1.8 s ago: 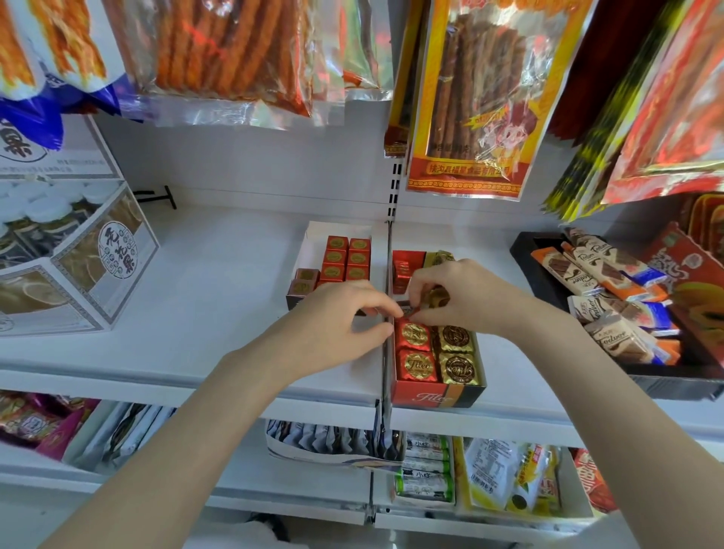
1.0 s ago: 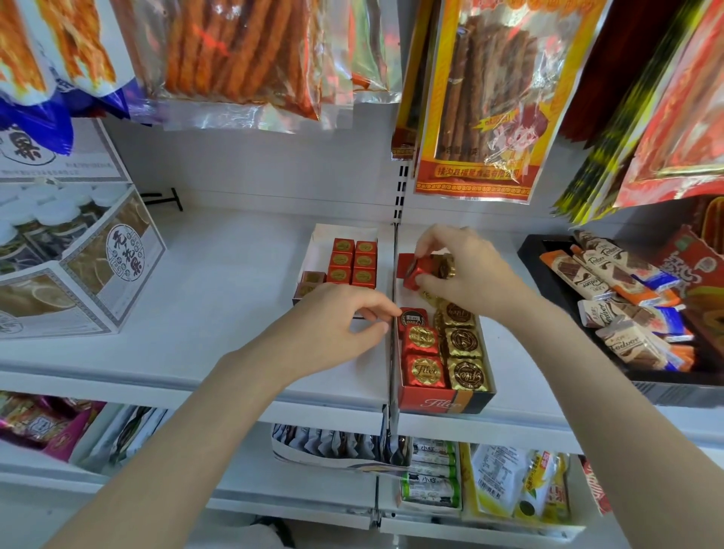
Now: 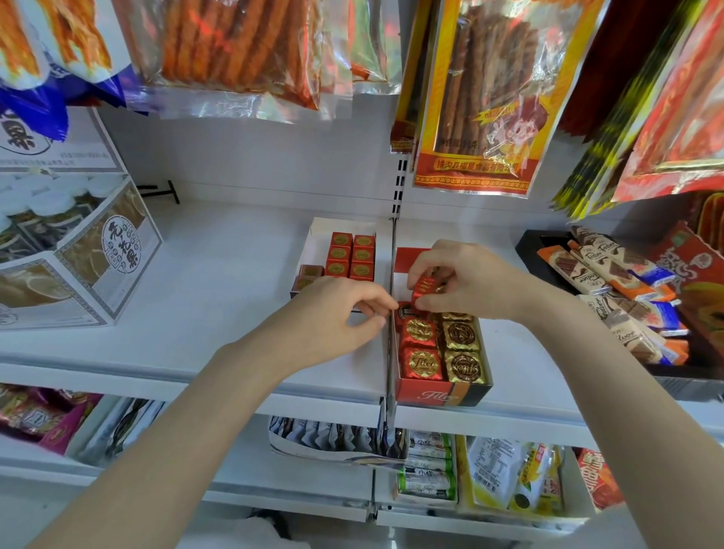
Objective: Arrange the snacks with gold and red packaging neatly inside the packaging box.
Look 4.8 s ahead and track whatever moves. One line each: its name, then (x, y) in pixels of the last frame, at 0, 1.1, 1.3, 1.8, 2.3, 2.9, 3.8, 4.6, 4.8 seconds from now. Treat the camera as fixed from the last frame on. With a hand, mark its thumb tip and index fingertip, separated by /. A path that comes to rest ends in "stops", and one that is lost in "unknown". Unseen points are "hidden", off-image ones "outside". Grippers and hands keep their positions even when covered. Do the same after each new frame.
red foil chocolate cube: (423, 290) (415, 305) stops
gold foil chocolate cube: (446, 261) (446, 261) (450, 259) (456, 262) (502, 256) (516, 267) (480, 256) (455, 285) (453, 285)
gold foil chocolate cube: hidden (433, 286) (433, 286) (437, 284) (441, 280) (449, 288) (449, 288) hidden hidden
left hand: (385, 317)/(405, 306) (419, 298)/(422, 267) (429, 292)/(428, 269) (424, 277)/(434, 265) (448, 283)/(434, 266) (445, 257)/(442, 265) (429, 264)/(450, 263) (430, 291)/(439, 270) (434, 288)/(444, 262)
right hand: (411, 301)/(404, 286) (458, 250)/(451, 239) (442, 265)/(441, 245) (446, 272)/(445, 249) (483, 269)/(491, 249) (496, 279)/(502, 261) (469, 270)/(481, 239) (472, 287)/(451, 278) (472, 290)/(450, 283)

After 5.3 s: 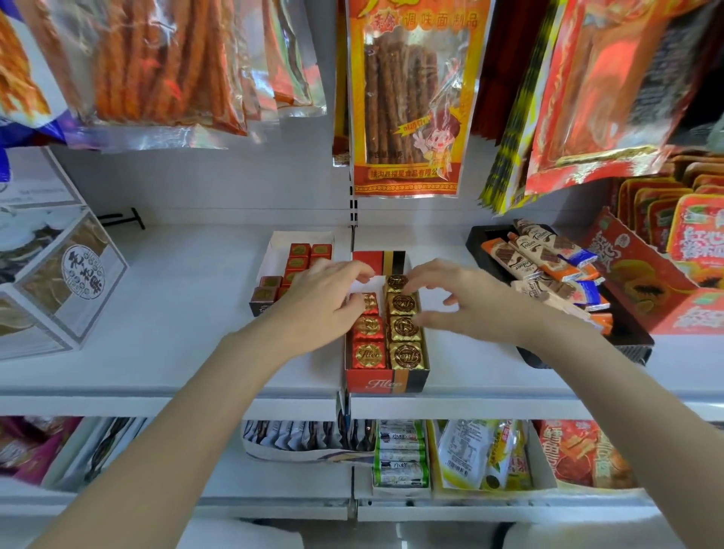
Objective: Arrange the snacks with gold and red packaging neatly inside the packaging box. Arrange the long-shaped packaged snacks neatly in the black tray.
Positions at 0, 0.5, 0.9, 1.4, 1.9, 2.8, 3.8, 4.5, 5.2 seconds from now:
red and black chocolate box: (386, 328) (386, 328) (386, 328) (386, 328) (386, 328) (386, 328) (385, 272) (391, 270) (391, 270)
black plastic tray: (560, 297) (560, 297) (560, 297) (560, 297) (560, 297) (560, 297) (560, 297) (562, 304) (513, 344)
left hand: (364, 289)/(378, 267) (372, 344)/(383, 318) (385, 365)/(396, 323) (401, 367)/(391, 326) (400, 352)/(393, 329) (371, 374)/(385, 321) (372, 300)/(362, 263) (532, 351)/(529, 299) (466, 323)/(459, 277)
right hand: (409, 312)/(395, 291) (406, 326)/(394, 306) (415, 356)/(391, 332) (411, 350)/(395, 315) (407, 344)/(395, 314) (440, 332)/(399, 318) (412, 306)/(426, 247) (609, 334)/(603, 295) (517, 320)/(514, 289)

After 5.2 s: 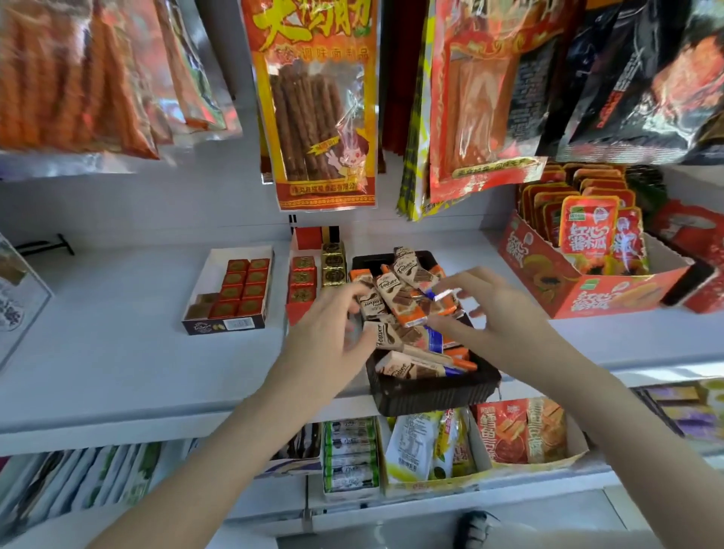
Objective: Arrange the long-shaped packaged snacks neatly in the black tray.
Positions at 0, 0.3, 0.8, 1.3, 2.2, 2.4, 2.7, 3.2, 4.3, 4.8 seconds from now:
blue-ended chocolate bar: (421, 277) (420, 286) (490, 264) (491, 268) (493, 274) hidden hidden hidden hidden hidden
blue-ended chocolate bar: (413, 336) (413, 336) (413, 336) (427, 324) (490, 313) stops
blue-ended chocolate bar: (419, 360) (419, 360) (415, 347) (415, 346) (525, 277) (491, 298) (483, 296) stops
orange-ended chocolate bar: hidden hidden hidden hidden (411, 369) (411, 369) (411, 369) (411, 369) (458, 298) (408, 363)
orange-ended chocolate bar: hidden hidden hidden hidden (424, 353) (424, 353) (425, 351) (400, 320) (395, 313) (374, 295)
left hand: (382, 322)/(376, 280) (439, 371)/(436, 301) (414, 347)/(422, 325) (413, 340)/(410, 307) (399, 303)/(401, 286) (408, 308)/(409, 277) (414, 348)/(414, 315) (387, 329)/(381, 318) (381, 321)/(376, 312) (362, 304)/(353, 298)
right hand: (424, 315)/(424, 287) (418, 276)/(417, 265) (487, 274)/(492, 261) (420, 338)/(416, 303) (511, 286)/(517, 271) (486, 301)/(499, 287) (467, 320)/(465, 314) (454, 338)/(459, 340) (480, 298)/(478, 293) (412, 342)/(387, 339)

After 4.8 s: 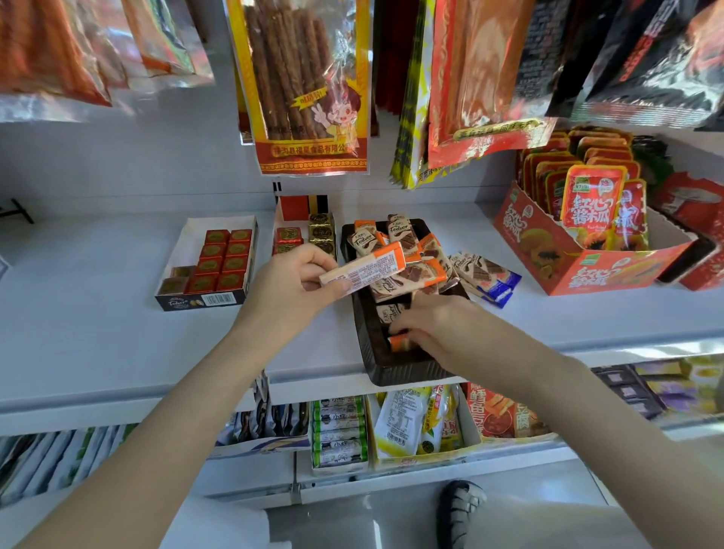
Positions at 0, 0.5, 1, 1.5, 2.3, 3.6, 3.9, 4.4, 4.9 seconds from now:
orange-ended chocolate bar: (400, 342) (395, 341) (421, 337) (421, 337) hidden hidden hidden hidden hidden
orange-ended chocolate bar: (364, 269) (371, 272) (420, 276) (425, 320) (424, 344) (411, 338) stops
orange-ended chocolate bar: (409, 280) (409, 280) (409, 280) (409, 280) (403, 285) (470, 235) (431, 250) (370, 281) (370, 281)
orange-ended chocolate bar: (437, 303) (437, 303) (437, 303) (437, 303) (437, 303) (437, 303) (437, 303) (393, 314) (393, 314)
orange-ended chocolate bar: (403, 237) (403, 237) (403, 237) (403, 237) (403, 237) (384, 230) (382, 239) stops
left hand: (351, 279)/(342, 272) (358, 283)/(350, 274) (395, 316)/(386, 300) (404, 349)/(398, 335) (396, 362)/(403, 334) (388, 225)/(375, 216) (416, 264)/(418, 220) (362, 293)/(358, 256) (367, 290)/(362, 256)
right hand: (404, 319)/(378, 316) (434, 359)/(406, 351) (435, 279)/(431, 259) (422, 311)/(412, 298) (453, 292)/(427, 289) (499, 226)/(508, 211) (461, 245)/(467, 234) (385, 323)/(400, 302) (389, 324)/(394, 296)

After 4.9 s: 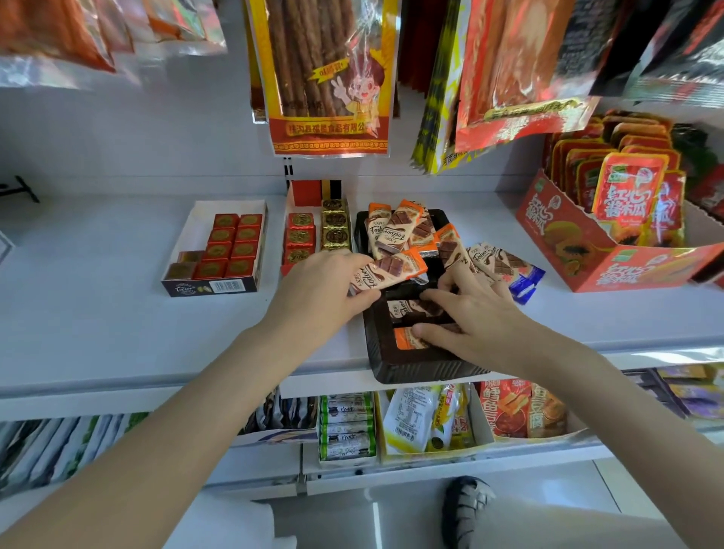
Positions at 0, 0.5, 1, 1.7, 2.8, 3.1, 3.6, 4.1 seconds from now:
orange-ended chocolate bar: (387, 272) (387, 271) (387, 271) (431, 271) (430, 314) (431, 316) (443, 310) (447, 308)
orange-ended chocolate bar: (414, 308) (425, 308) (446, 285) (434, 306) hidden hidden hidden hidden
orange-ended chocolate bar: (452, 248) (452, 248) (452, 248) (452, 248) (488, 214) (455, 289) (487, 273) (488, 281)
left hand: (383, 282)/(379, 245) (384, 285)/(378, 252) (384, 283)/(377, 247) (420, 293)/(420, 235) (406, 320)/(408, 305) (406, 318)/(400, 285) (459, 306)/(437, 284) (456, 311)/(431, 286)
right hand: (406, 318)/(411, 289) (410, 318)/(426, 296) (440, 278)/(468, 260) (456, 256)/(463, 243) (509, 210)/(510, 200) (465, 259)/(459, 262) (503, 265)/(498, 268) (499, 270)/(493, 275)

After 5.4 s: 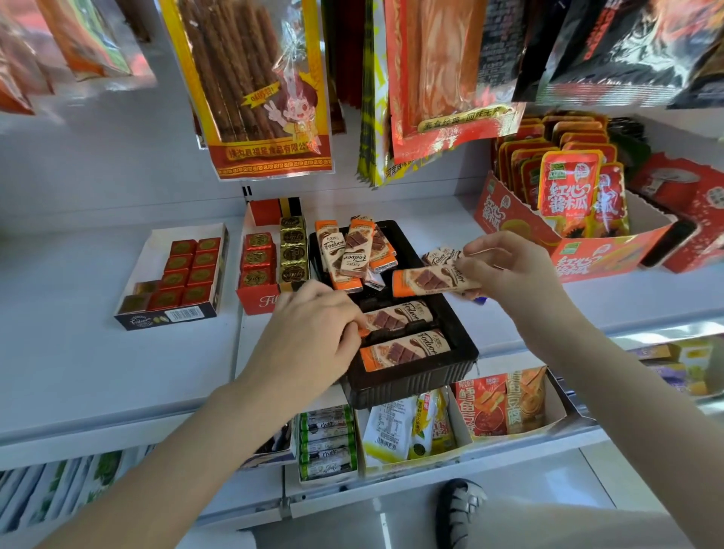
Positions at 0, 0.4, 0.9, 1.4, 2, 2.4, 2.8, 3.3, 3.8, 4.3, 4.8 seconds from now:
black plastic tray: (390, 315) (390, 315) (394, 332) stops
orange-ended chocolate bar: (393, 318) (361, 324) hidden hidden hidden hidden hidden hidden hidden hidden hidden
orange-ended chocolate bar: (436, 280) (391, 304) (363, 325) stops
orange-ended chocolate bar: (358, 247) (358, 247) (358, 247) (346, 253) (356, 238) (349, 230) (329, 233) (348, 241) (342, 253) (347, 252) (403, 256)
orange-ended chocolate bar: hidden hidden (381, 269) (378, 257) (409, 232) (377, 262) (335, 301) (335, 301) (335, 301) hidden hidden
orange-ended chocolate bar: hidden hidden hidden hidden (370, 279) (336, 247) (331, 258) (357, 263) (360, 291) (376, 301) (376, 301)
left hand: (361, 313)/(373, 311) (359, 324)/(349, 296) (360, 330)/(349, 299) (343, 270)/(350, 237) (365, 287)/(371, 268) (331, 248)/(332, 229) (310, 261)/(314, 247) (326, 292)/(336, 276) (324, 280)/(329, 254) (315, 252)/(325, 234) (329, 288)/(346, 284)
right hand: (459, 261)/(464, 258) (420, 277)/(424, 277) (365, 302)/(368, 251) (367, 281)/(362, 238) (422, 210)/(432, 206) (356, 288)/(361, 278) (398, 247)/(392, 262) (377, 248)/(383, 235) (376, 305)/(357, 293) (387, 267)/(372, 255) (400, 234)/(408, 220)

